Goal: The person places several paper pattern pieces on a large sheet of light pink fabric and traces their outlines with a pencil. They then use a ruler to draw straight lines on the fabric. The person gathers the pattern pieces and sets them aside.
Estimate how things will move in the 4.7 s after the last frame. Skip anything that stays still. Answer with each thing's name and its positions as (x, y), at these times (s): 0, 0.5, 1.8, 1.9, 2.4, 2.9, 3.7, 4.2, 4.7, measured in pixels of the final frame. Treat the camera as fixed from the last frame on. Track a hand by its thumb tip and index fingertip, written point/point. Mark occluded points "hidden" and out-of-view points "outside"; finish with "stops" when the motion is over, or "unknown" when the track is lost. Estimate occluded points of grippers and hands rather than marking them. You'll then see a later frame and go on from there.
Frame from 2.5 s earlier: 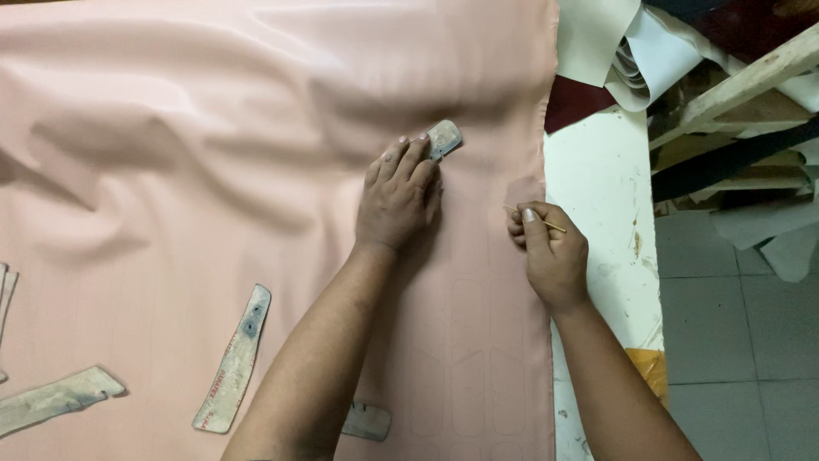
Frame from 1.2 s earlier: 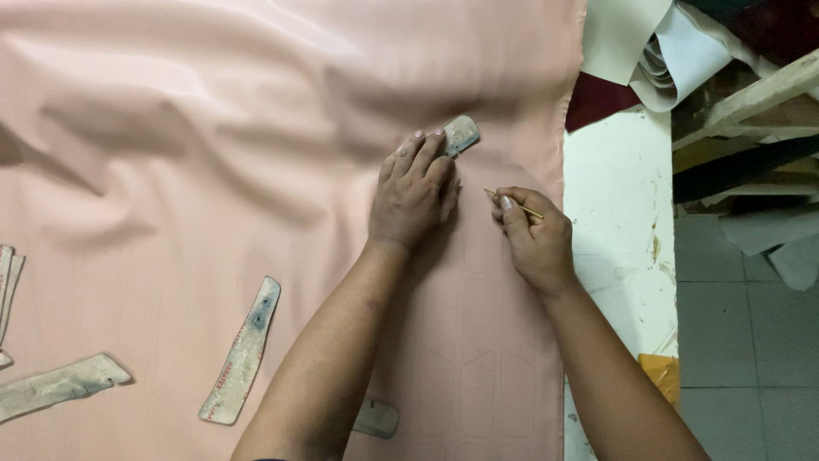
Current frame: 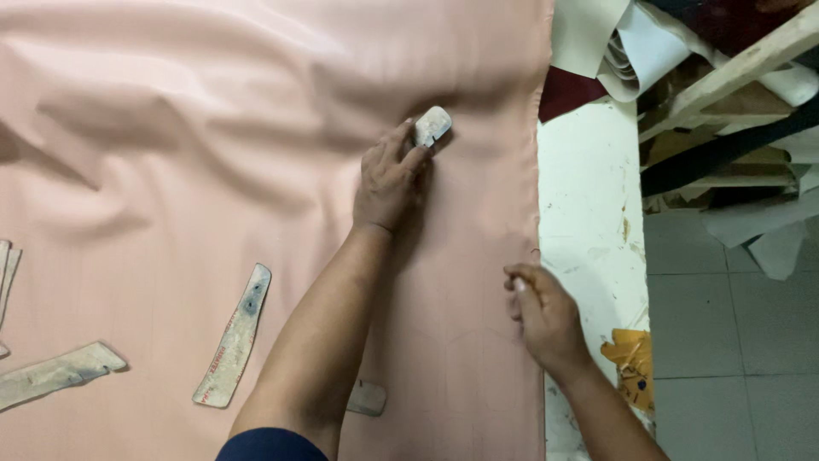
short rounded pattern piece: (429, 129) (368, 232) (309, 353) (310, 354) (316, 361) (356, 385) (386, 354) (344, 408) (272, 388)
short angled pattern piece: (365, 398) (365, 398) (365, 398) (365, 398) (365, 398) (365, 398) (347, 366) (302, 407) (238, 368)
long tapered blue-stained pattern piece: (235, 338) (235, 338) (235, 338) (235, 338) (235, 338) (235, 338) (232, 341) (326, 387) (243, 364)
left hand: (426, 164)/(427, 151) (347, 255)/(349, 241) (282, 367)/(288, 357) (283, 368)/(289, 358) (289, 374)/(296, 363) (299, 396)/(297, 379) (244, 373)/(242, 358) (308, 436)/(315, 421) (107, 413)/(59, 379)
right hand: (522, 290)/(506, 280) (517, 353)/(516, 333) (438, 411)/(438, 393) (428, 413)/(429, 393) (416, 396)/(431, 361) (391, 380)/(382, 367) (377, 374)/(407, 323) (347, 404)/(349, 391) (269, 377)/(276, 363)

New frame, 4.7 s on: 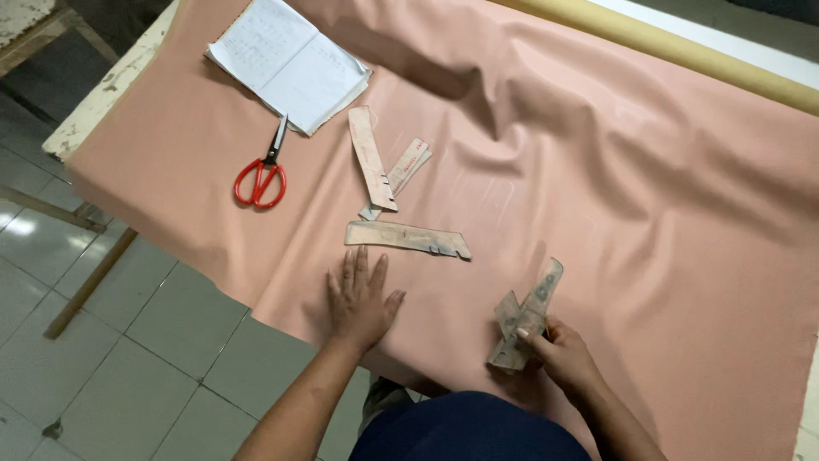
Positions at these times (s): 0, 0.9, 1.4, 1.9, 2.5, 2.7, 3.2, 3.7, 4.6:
thin yellow pencil: hidden (545, 367) (682, 407) outside hidden hidden hidden (636, 336) hidden
short rounded pattern piece: (514, 343) (417, 252) hidden hidden hidden hidden hidden hidden hidden
short angled pattern piece: (508, 314) (416, 233) hidden hidden hidden hidden hidden hidden hidden
long tapered blue-stained pattern piece: (532, 311) (420, 235) stops
straight ruler-like strip with red print: (401, 173) (409, 178) (368, 241) (439, 297) (515, 317) (629, 356) (647, 320) (614, 298) (596, 294)
long curved notched pattern piece with red writing: (370, 160) (370, 160) (375, 172) (420, 211) stops
large light pink fabric sheet: (480, 199) (480, 199) (480, 199) (495, 212) (527, 228) stops
left hand: (401, 296)/(384, 255) (379, 214)/(370, 212) (363, 263)/(365, 262) (439, 333)/(433, 330) (496, 357)/(493, 355) (589, 394)/(585, 389) (582, 324)/(590, 290) (568, 301)/(578, 282) (564, 309)/(580, 302)
right hand: (523, 333)/(517, 327) (525, 357)/(528, 351) (666, 402)/(696, 400) (731, 448)/outside (730, 460)/outside (632, 408)/(623, 394) (641, 342)/(645, 346) (617, 336)/(628, 321) (596, 339)/(606, 308)

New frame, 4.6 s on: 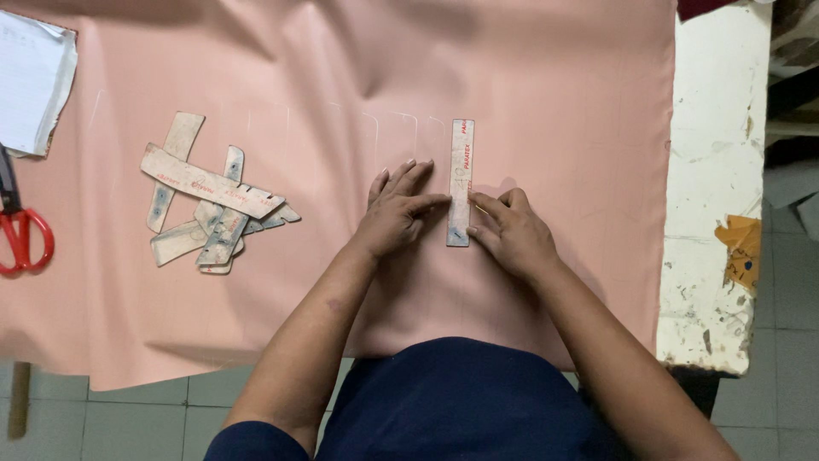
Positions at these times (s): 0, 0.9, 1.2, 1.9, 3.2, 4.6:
thin yellow pencil: hidden hidden (535, 209) (501, 232) hidden hidden
left hand: (434, 214)/(448, 199) (446, 233)/(448, 191) (444, 233)/(445, 192) (442, 231)/(444, 190) (447, 237)/(447, 195) (470, 238)/(465, 209)
right hand: (471, 232)/(472, 195) (470, 234)/(474, 198) (521, 215)/(525, 204) (496, 236)/(496, 222) (470, 240)/(473, 207) (459, 180)/(461, 179)

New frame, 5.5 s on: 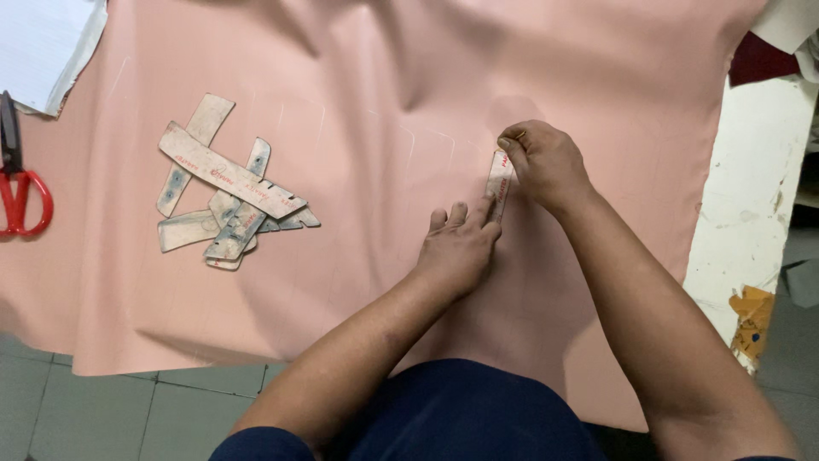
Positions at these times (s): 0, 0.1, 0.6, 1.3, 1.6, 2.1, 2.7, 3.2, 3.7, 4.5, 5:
straight ruler-like strip with red print: (495, 196) (495, 195) (492, 215) (494, 214) (494, 213) (491, 213) (514, 221) (511, 221) (508, 221) (508, 221) (511, 233)
left hand: (479, 249)/(487, 238) (479, 247)/(487, 235) (467, 263)/(487, 218) (474, 265)/(486, 219) (475, 229)/(488, 219) (480, 224)/(483, 217) (488, 258)/(499, 208) (479, 233)/(497, 221) (481, 245)/(496, 218) (489, 264)/(500, 219) (473, 233)/(474, 209)
right hand: (502, 141)/(504, 139) (504, 141)/(507, 138) (522, 167)/(524, 165) (501, 288)/(498, 283) (481, 285)/(478, 278) (487, 228)/(489, 220) (506, 286)/(521, 239) (504, 291)/(517, 239) (500, 290)/(515, 240) (506, 283)/(515, 241) (530, 227)/(530, 202)

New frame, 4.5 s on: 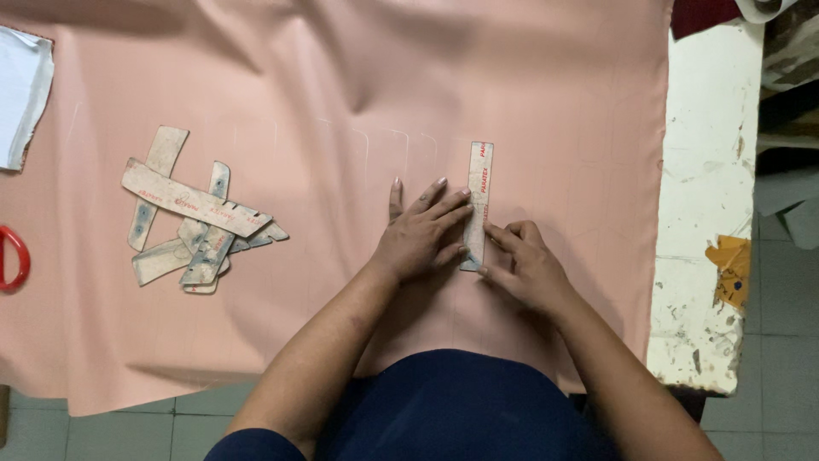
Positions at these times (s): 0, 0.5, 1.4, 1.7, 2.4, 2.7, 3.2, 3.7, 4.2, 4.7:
thin yellow pencil: hidden hidden (511, 216) (507, 221) hidden hidden hidden (535, 138) (504, 131) (513, 142)
left hand: (464, 251)/(469, 205) (444, 223)/(442, 199) (463, 239)/(466, 206) (466, 240)/(464, 196) (465, 239)/(466, 199) (463, 237)/(465, 200) (470, 257)/(467, 199) (469, 257)/(472, 209) stops
right hand: (484, 267)/(488, 225) (498, 209)/(495, 184) (482, 224)/(490, 226) (480, 223)/(489, 227) (481, 276)/(487, 216) (482, 277)/(487, 218) (480, 272)/(488, 221) (525, 136)/(516, 138) (491, 130)/(488, 131) (504, 141)/(506, 140)

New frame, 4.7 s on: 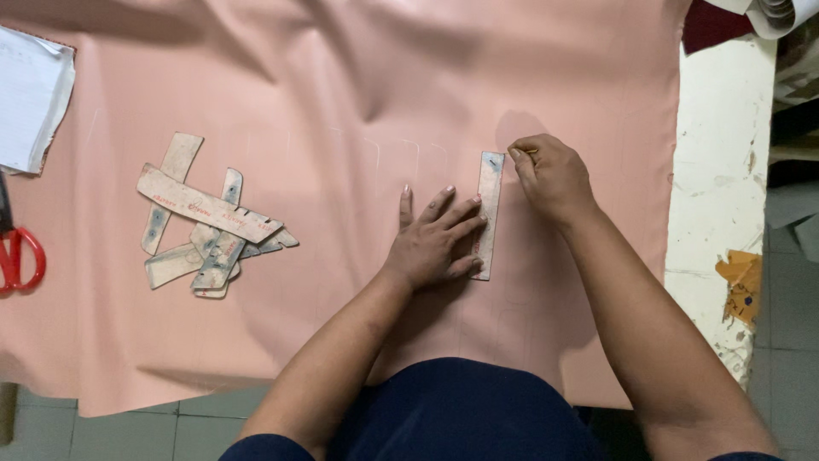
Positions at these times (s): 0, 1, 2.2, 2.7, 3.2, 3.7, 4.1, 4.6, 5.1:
thin yellow pencil: (522, 152) (505, 282) (577, 259) (643, 329) (638, 356) (619, 314) (603, 278) (528, 156) (521, 161)
straight ruler-like strip with red print: (488, 215) (486, 215) (535, 229) (608, 284) (600, 301) (591, 308) (567, 234) (500, 109) (503, 115)
left hand: (476, 266)/(480, 219) (479, 265)/(481, 218) (387, 285)/(372, 250) (350, 294)/(327, 259) (344, 314)/(322, 278) (349, 325)/(319, 295) (437, 306)/(421, 266) (456, 269)/(443, 233) (455, 270)/(442, 236)
right hand: (513, 152)/(515, 150) (504, 285)/(501, 278) (561, 270)/(566, 271) (617, 329)/(625, 331) (605, 348)/(615, 348) (615, 355)/(620, 360) (580, 283)/(582, 279) (503, 162)/(509, 162) (503, 167)/(510, 168)

